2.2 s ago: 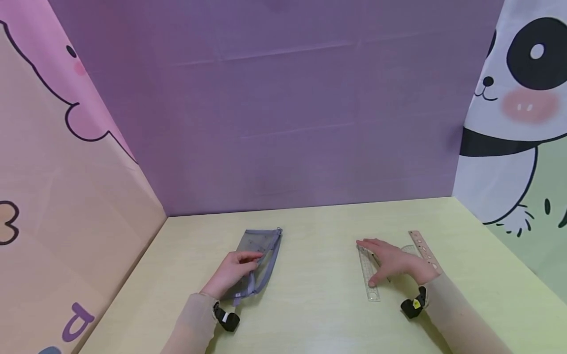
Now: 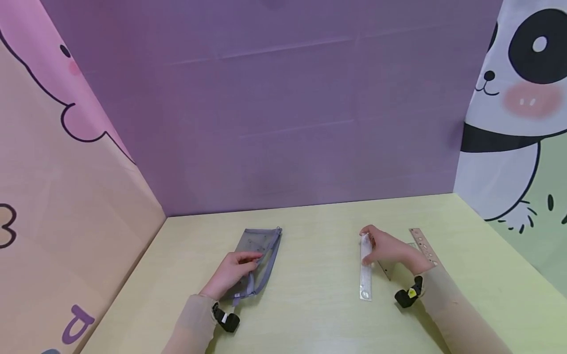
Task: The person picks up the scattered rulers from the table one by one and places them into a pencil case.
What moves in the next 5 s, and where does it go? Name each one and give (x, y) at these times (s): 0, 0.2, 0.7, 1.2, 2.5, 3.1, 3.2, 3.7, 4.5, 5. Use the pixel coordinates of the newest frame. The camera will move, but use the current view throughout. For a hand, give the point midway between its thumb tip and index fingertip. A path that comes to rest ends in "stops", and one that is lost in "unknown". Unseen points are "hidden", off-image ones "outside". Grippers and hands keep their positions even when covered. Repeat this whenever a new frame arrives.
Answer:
clear straight ruler: (366, 266) (365, 264) (366, 259) (365, 254) (363, 253) (362, 252) (362, 252) (354, 254) (345, 254) (338, 253)
right hand: (350, 246) (350, 243) (354, 232) (353, 239) (355, 236) (354, 236) (354, 236) (345, 237) (336, 237) (329, 237)

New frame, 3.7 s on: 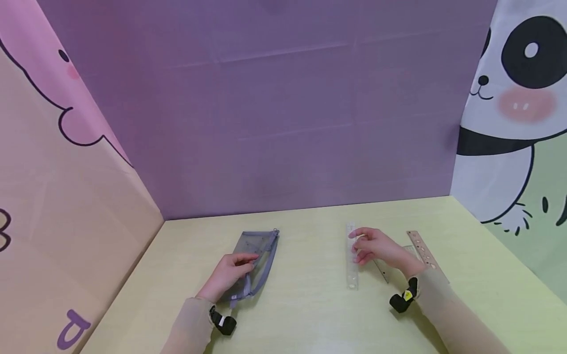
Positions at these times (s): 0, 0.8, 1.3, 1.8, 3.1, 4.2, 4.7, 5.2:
clear straight ruler: (352, 257) (343, 257) (336, 256) (330, 258) (315, 262) (296, 266) (294, 268) (291, 267)
right hand: (343, 240) (333, 240) (327, 239) (321, 241) (306, 246) (288, 249) stops

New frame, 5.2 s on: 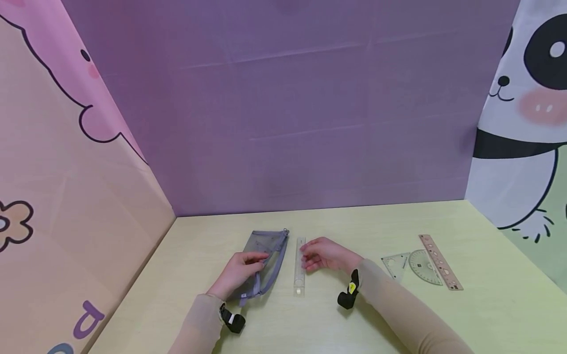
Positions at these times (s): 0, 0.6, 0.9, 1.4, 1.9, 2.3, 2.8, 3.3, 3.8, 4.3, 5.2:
clear straight ruler: (299, 266) (294, 267) (290, 266) (283, 267) (275, 265) hidden hidden hidden hidden hidden hidden
right hand: (293, 251) (287, 251) (283, 249) (277, 250) (273, 249) (269, 250) (269, 252) (270, 253) (285, 246) (317, 244) (381, 255)

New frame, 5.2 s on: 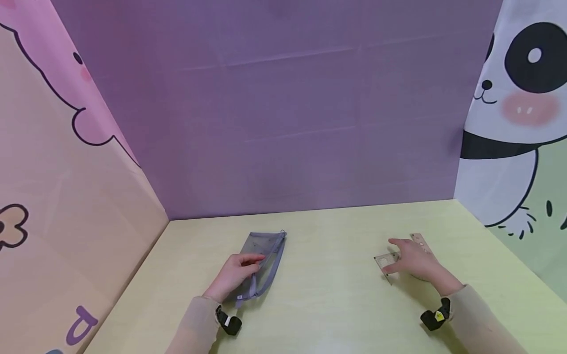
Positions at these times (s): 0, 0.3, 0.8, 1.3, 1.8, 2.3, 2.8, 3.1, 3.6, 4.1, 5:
clear triangular set square: (387, 264) (387, 264) (388, 265) (380, 266) (361, 262) (349, 259) (346, 257) (347, 256) (346, 252) stops
right hand: (374, 254) (375, 260) (379, 260) (371, 263) (352, 259) (340, 252) (336, 248) (336, 247) (342, 242) (340, 246) (341, 242)

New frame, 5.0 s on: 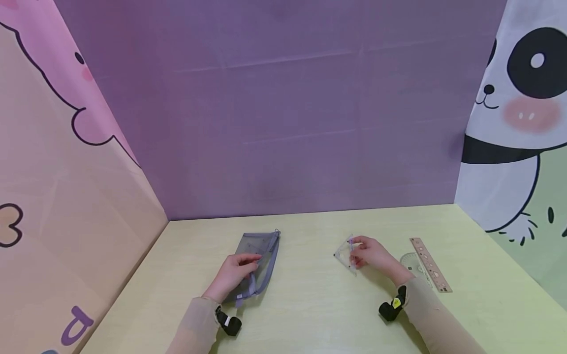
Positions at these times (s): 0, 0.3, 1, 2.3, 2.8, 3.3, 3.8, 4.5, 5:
clear triangular set square: (347, 254) (347, 252) (350, 250) (330, 252) (321, 252) (308, 251) (295, 252) (282, 253) (274, 254)
right hand: (340, 245) (342, 244) (344, 246) (325, 246) (317, 244) (305, 244) (291, 246) (279, 247) (271, 248)

